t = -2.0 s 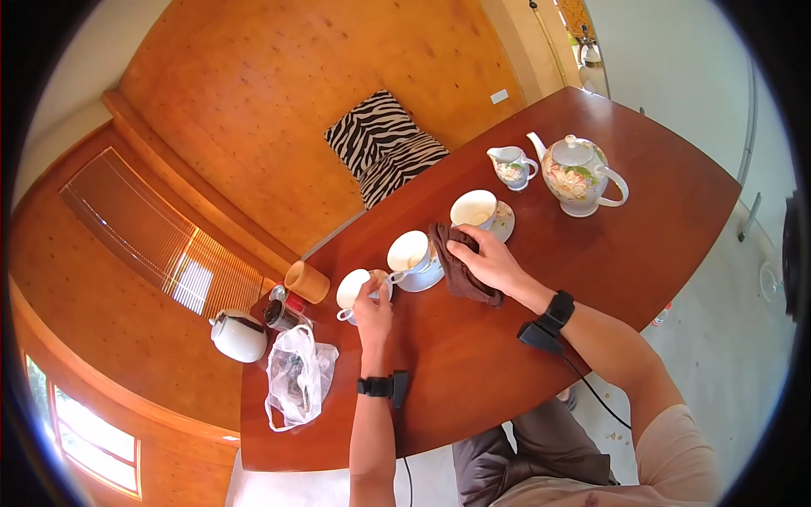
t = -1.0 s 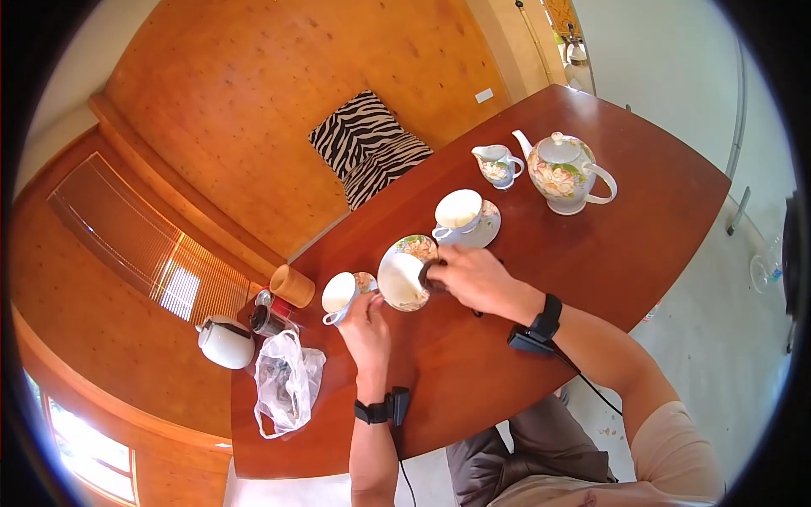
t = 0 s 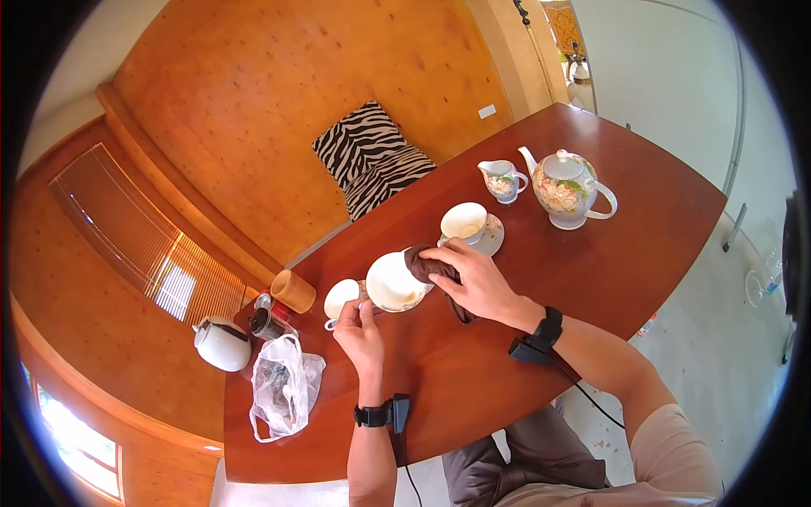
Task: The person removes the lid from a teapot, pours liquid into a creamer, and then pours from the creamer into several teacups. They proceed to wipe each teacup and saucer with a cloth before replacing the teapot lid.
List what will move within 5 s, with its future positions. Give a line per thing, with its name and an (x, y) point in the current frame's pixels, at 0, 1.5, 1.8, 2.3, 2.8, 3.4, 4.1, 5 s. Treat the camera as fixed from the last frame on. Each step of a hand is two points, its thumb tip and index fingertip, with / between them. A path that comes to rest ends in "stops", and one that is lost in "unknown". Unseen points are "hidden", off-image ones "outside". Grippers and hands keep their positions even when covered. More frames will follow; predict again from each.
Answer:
brown cloth: (433, 269) (452, 258) (438, 275) (424, 332) (475, 242) (481, 234) (496, 212) (466, 237)
pale blue teacup: (395, 281) (410, 278) (403, 281) (411, 286) (389, 274) (404, 259) (425, 271) (425, 271)
pale blue teacup: (465, 224) (465, 224) (465, 224) (465, 224) (465, 224) (465, 224) (463, 222) (412, 266)
left hand: (366, 301)/(372, 302) (372, 296)/(382, 300) (370, 297)/(379, 301) (374, 303)/(382, 305) (361, 294)/(369, 298) (376, 278)/(381, 281) (443, 245)/(436, 237) (382, 287)/(386, 285)
right hand: (437, 275)/(429, 254) (447, 255)/(448, 237) (437, 281)/(435, 262) (435, 336)/(426, 322) (474, 208)/(470, 207) (483, 202)/(475, 206) (501, 186)/(498, 182) (470, 243)/(463, 228)

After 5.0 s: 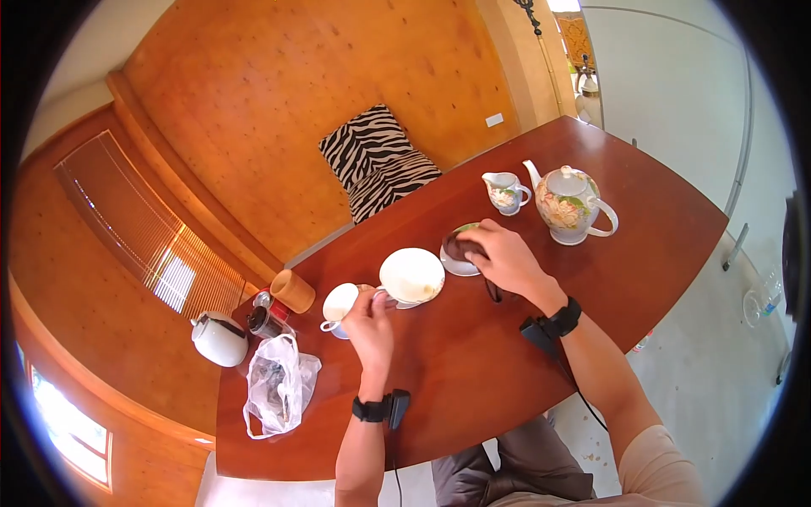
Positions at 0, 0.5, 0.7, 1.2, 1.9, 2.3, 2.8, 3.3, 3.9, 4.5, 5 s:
brown cloth: (466, 248) (445, 267) (418, 283) (446, 276) (461, 321) (476, 322) (500, 316) (473, 245) (519, 294) stops
pale blue teacup: (412, 276) (375, 289) (378, 293) (380, 291) (400, 276) (448, 263) (406, 268) (397, 277) (468, 237) stops
left hand: (382, 294)/(385, 292) (361, 308)/(371, 307) (369, 314)/(368, 310) (361, 309)/(368, 308) (366, 299)/(376, 301) (398, 289)/(408, 292) (363, 294)/(375, 295) (359, 301)/(370, 302) (439, 250)/(445, 254) (444, 247)/(449, 251) (435, 292)/(430, 284)
right hand: (471, 255)/(465, 239) (440, 264)/(439, 241) (432, 295)/(418, 275) (442, 272)/(441, 251) (444, 304)/(448, 280) (469, 286)/(458, 282) (514, 318)/(499, 302) (487, 247)/(472, 235) (521, 298)/(505, 282) stops

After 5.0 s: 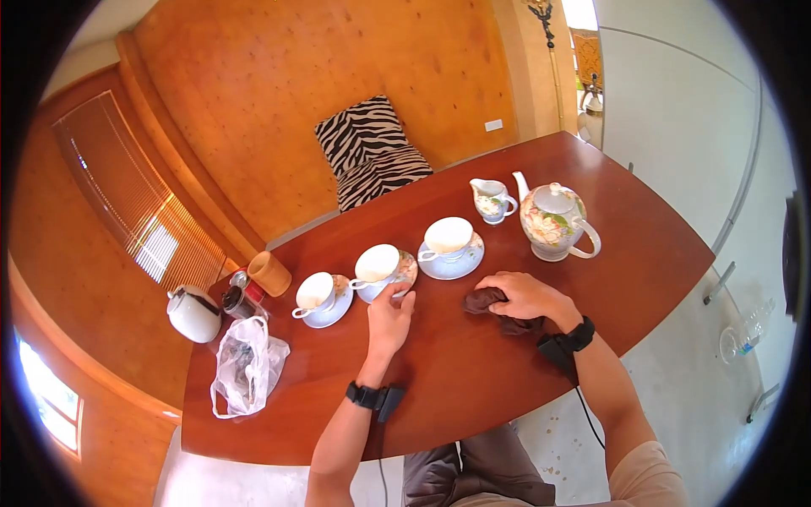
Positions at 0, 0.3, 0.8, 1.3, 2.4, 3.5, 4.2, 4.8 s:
brown cloth: (492, 304) (490, 306) (439, 325) (369, 339) (375, 333) (375, 332) (366, 328) (383, 300)
pale blue teacup: (317, 293) (317, 293) (317, 293) (317, 293) (317, 293) (335, 241) stops
left hand: (408, 293)/(404, 283) (325, 317)/(332, 318) (269, 317)/(282, 325) (271, 318)/(285, 326) (286, 312)/(288, 309) (317, 253)/(324, 260) (308, 325)/(304, 319) (304, 333)/(298, 325)
right hand: (494, 310)/(481, 289) (492, 311)/(479, 288) (438, 325)/(428, 302) (381, 345)/(366, 328) (387, 341)/(375, 322) (388, 341)/(377, 322) (380, 340)/(368, 318) (394, 312)/(386, 290)

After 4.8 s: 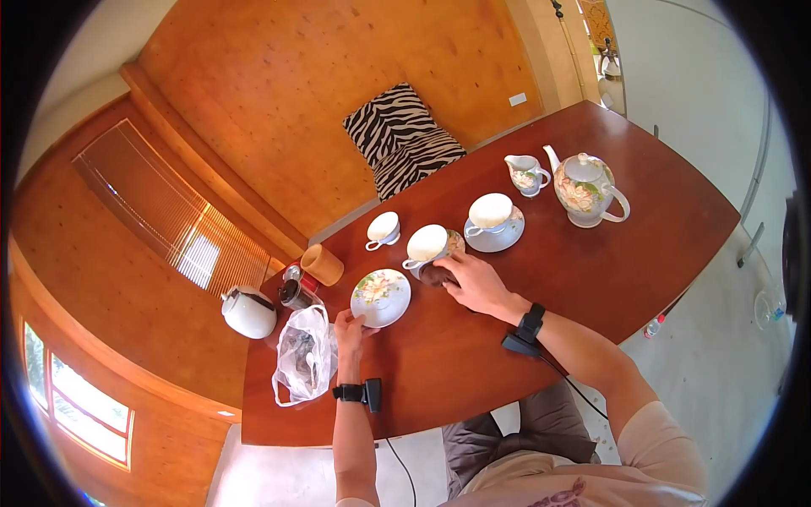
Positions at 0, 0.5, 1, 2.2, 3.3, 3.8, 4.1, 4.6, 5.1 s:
brown cloth: (437, 275) (434, 306) stops
pale blue teacup: (428, 245) (428, 245) (428, 245) (428, 245) (428, 245) (430, 245) (429, 247) (429, 246) (418, 213)
pale blue teacup: (384, 229) (384, 229) (384, 229) (379, 226) (372, 271) stops
left hand: (362, 315)/(356, 309) (362, 302)/(359, 300) (364, 303)/(359, 301) (361, 239)/(367, 246) (354, 282)/(350, 282) (405, 263)/(399, 262) (407, 265)/(406, 265) (407, 263)/(409, 268) (399, 230)/(404, 236)
right hand: (448, 285)/(439, 265) (447, 310)/(437, 297) stops

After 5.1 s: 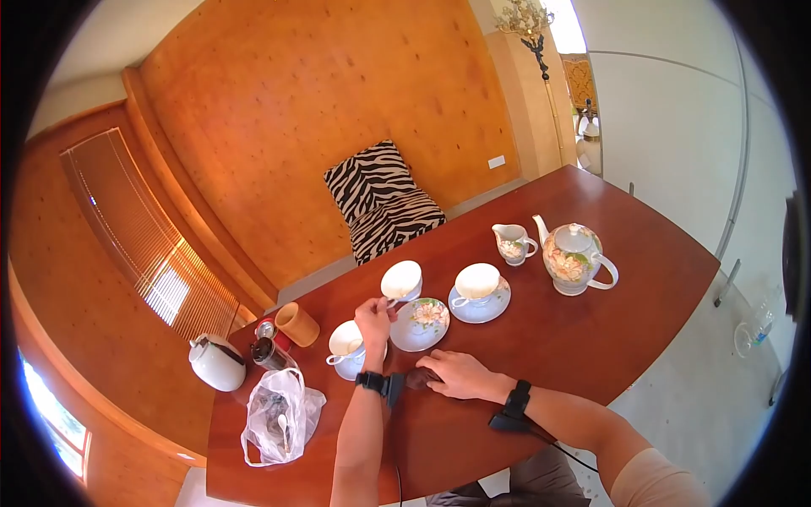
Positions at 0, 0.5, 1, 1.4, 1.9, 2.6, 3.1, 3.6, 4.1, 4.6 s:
brown cloth: (421, 379) (420, 377) (420, 379) (425, 373) (429, 368) (443, 334) (428, 331) (438, 321) (471, 368) (469, 366)
pale blue teacup: (403, 281) (414, 268) stops
blue floral saucer: (419, 324) (419, 324) (419, 324) (419, 324) (419, 324) (422, 355) (404, 361) (399, 360) (415, 338) (422, 327)
left hand: (383, 297)/(388, 304) (396, 279)/(399, 284) (386, 319)/(382, 315) (382, 367)/(387, 372) (394, 357)/(395, 361) (400, 368)/(400, 360) (386, 374)/(385, 361) (385, 374)/(382, 362) (400, 351)/(396, 343) (400, 338)/(398, 337)
right hand: (432, 383)/(423, 366) (432, 383)/(421, 362) (431, 387)/(422, 367) (432, 380)/(423, 364) (437, 375)/(428, 357) (444, 345)/(438, 324) (445, 344)/(430, 324) (447, 330)/(437, 310) (468, 367)/(458, 359) (467, 365)/(456, 357)

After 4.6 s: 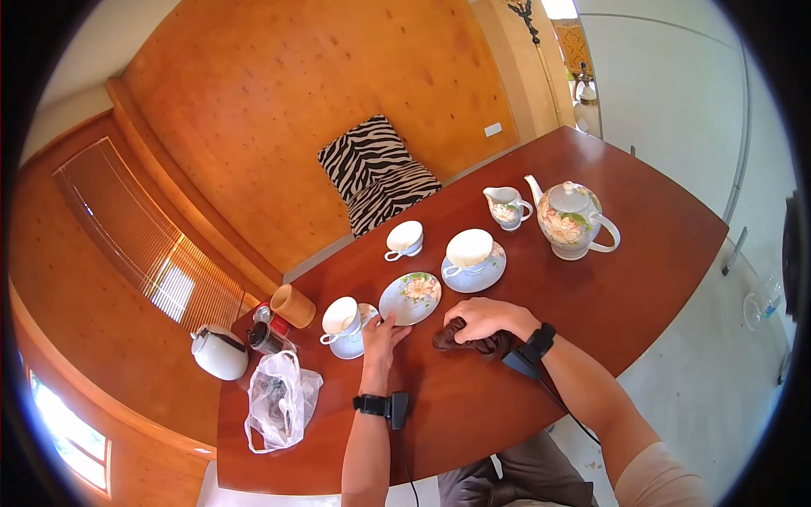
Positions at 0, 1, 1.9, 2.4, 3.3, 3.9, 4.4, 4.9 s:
brown cloth: (464, 338) (468, 337) (467, 338) (488, 315) (474, 266) (481, 258) (509, 252) (512, 247)
pale blue teacup: (405, 240) (410, 236) (409, 290) (416, 289) stops
pale blue teacup: (470, 252) (470, 252) (470, 252) (470, 252) (425, 244) (431, 254) (459, 251) (460, 249)
blue floral saucer: (409, 299) (427, 300) stops
left hand: (392, 312)/(392, 312) (391, 249)/(394, 255) (376, 304)/(380, 309) (436, 274)/(429, 264) (397, 261)/(403, 267) (403, 270)/(408, 276) (433, 263)/(437, 270) (435, 264)/(440, 269)
right hand: (461, 338)/(450, 330) (463, 333)/(452, 327) (462, 335)/(451, 325) (483, 319)/(469, 307) (481, 272)/(475, 253) (489, 263)/(483, 246) (517, 263)/(515, 244) (520, 254)/(518, 234)

